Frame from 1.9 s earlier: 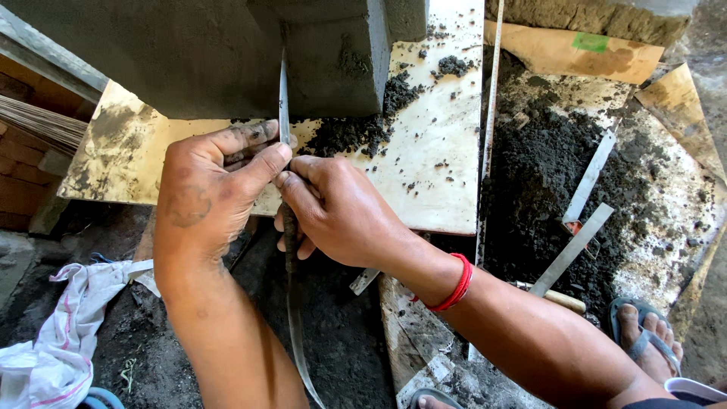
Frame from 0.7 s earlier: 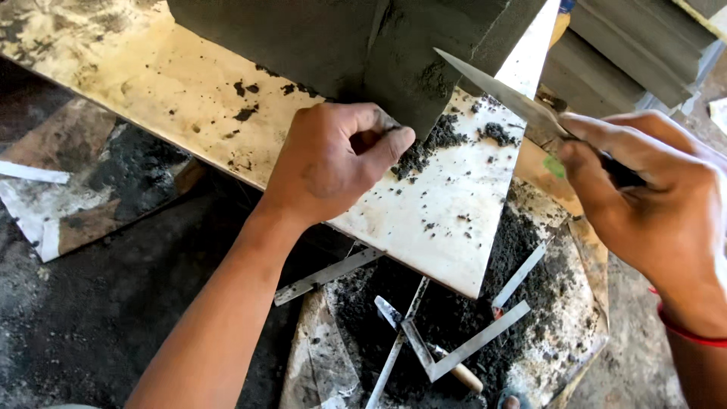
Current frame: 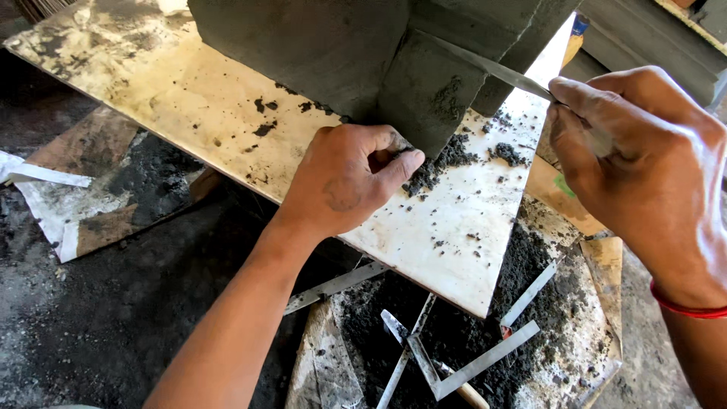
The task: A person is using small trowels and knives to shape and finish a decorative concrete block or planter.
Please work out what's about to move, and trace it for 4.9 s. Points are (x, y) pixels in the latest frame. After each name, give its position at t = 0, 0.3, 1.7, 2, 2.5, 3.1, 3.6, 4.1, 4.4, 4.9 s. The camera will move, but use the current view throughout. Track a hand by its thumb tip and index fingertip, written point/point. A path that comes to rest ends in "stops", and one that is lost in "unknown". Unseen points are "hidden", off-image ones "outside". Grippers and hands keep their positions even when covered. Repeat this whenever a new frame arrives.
long double-ended metal carving knife: (613, 127) (605, 133) (553, 206) (543, 201) (542, 199) (548, 191) (557, 186) (557, 202) (558, 194) (563, 183)
left hand: (422, 157)/(388, 185) (420, 160)/(395, 182) (418, 185)/(420, 141) (412, 180)/(419, 133) (407, 180)/(421, 131) (410, 181)/(425, 133) (388, 164)/(392, 168) (372, 152)/(358, 168) stops
right hand: (560, 112)/(559, 83) (548, 122)/(552, 96) (499, 192)/(504, 172) (495, 183)/(497, 164) (496, 176)/(496, 163) (501, 170)/(499, 154) (507, 164)/(511, 147) (509, 179)/(507, 167) (504, 170)/(505, 155) (511, 160)/(514, 142)

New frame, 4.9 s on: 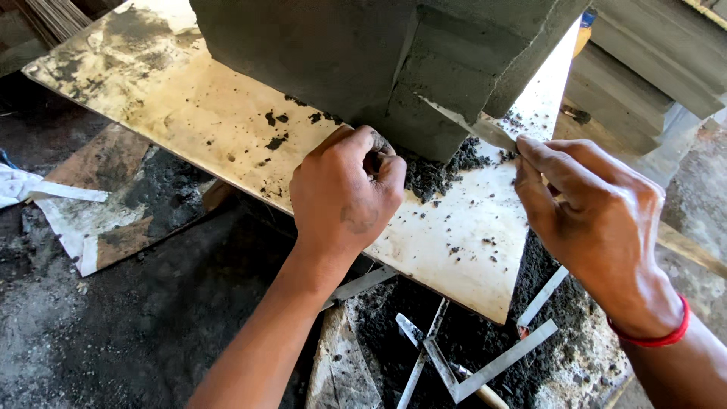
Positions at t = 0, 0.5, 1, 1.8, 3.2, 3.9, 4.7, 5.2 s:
long double-ended metal carving knife: (574, 184) (570, 210) (577, 196) (592, 168) (573, 181) (584, 156) (592, 150) (595, 195)
right hand: (519, 162)/(522, 144) (518, 193)/(518, 174) (523, 178)/(521, 158) (534, 148)/(536, 133) (516, 165)/(514, 148) (524, 139)/(525, 126) (534, 129)/(536, 118) (533, 184)/(535, 170)

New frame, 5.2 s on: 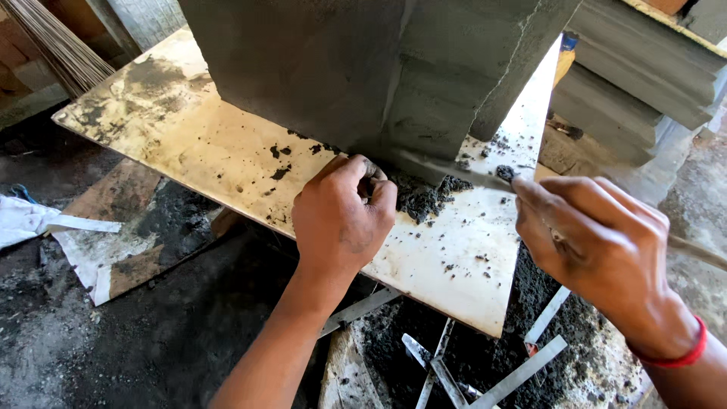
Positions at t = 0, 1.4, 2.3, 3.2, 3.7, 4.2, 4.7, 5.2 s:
long double-ended metal carving knife: (574, 209) (581, 199) (566, 200) (561, 176) (565, 174) (588, 205) (571, 182) (554, 169)
right hand: (517, 201)/(518, 188) (523, 186)/(523, 167) (515, 188)/(515, 171) (506, 157)/(508, 146) (512, 154)/(512, 142) (530, 194)/(536, 176) (516, 165)/(523, 152) (511, 154)/(513, 138)

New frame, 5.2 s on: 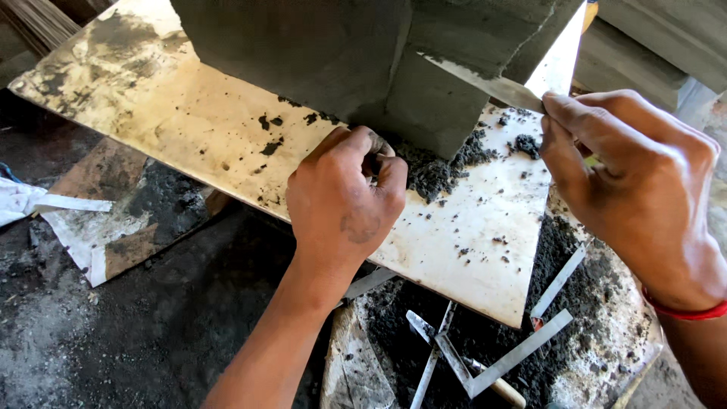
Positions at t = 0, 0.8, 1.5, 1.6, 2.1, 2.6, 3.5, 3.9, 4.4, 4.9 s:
long double-ended metal carving knife: (596, 136) (602, 132) (607, 129) (609, 128) (622, 125) (662, 133) (651, 120) (630, 114) (629, 112) (657, 109)
right hand: (543, 119)/(548, 99) (549, 117)/(546, 95) (557, 107)/(549, 96) (563, 110)/(549, 99) (570, 103)/(560, 95) (593, 121)/(600, 96) (582, 104)/(593, 85) (570, 89)/(575, 62) (565, 96)/(565, 72) (592, 100)/(602, 80)

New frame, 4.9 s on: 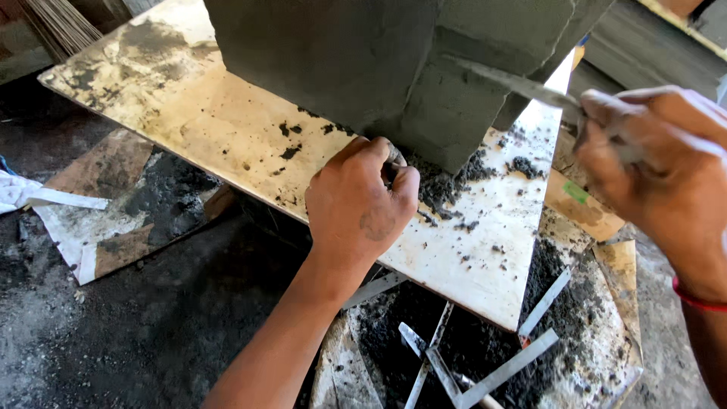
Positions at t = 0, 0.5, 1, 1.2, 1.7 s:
long double-ended metal carving knife: (636, 134) (624, 136) (609, 140) (612, 130) (614, 138)
right hand: (581, 124)/(590, 108) (568, 121)/(568, 102) (558, 126)/(562, 106) (567, 114)/(564, 88) (569, 120)/(567, 98)

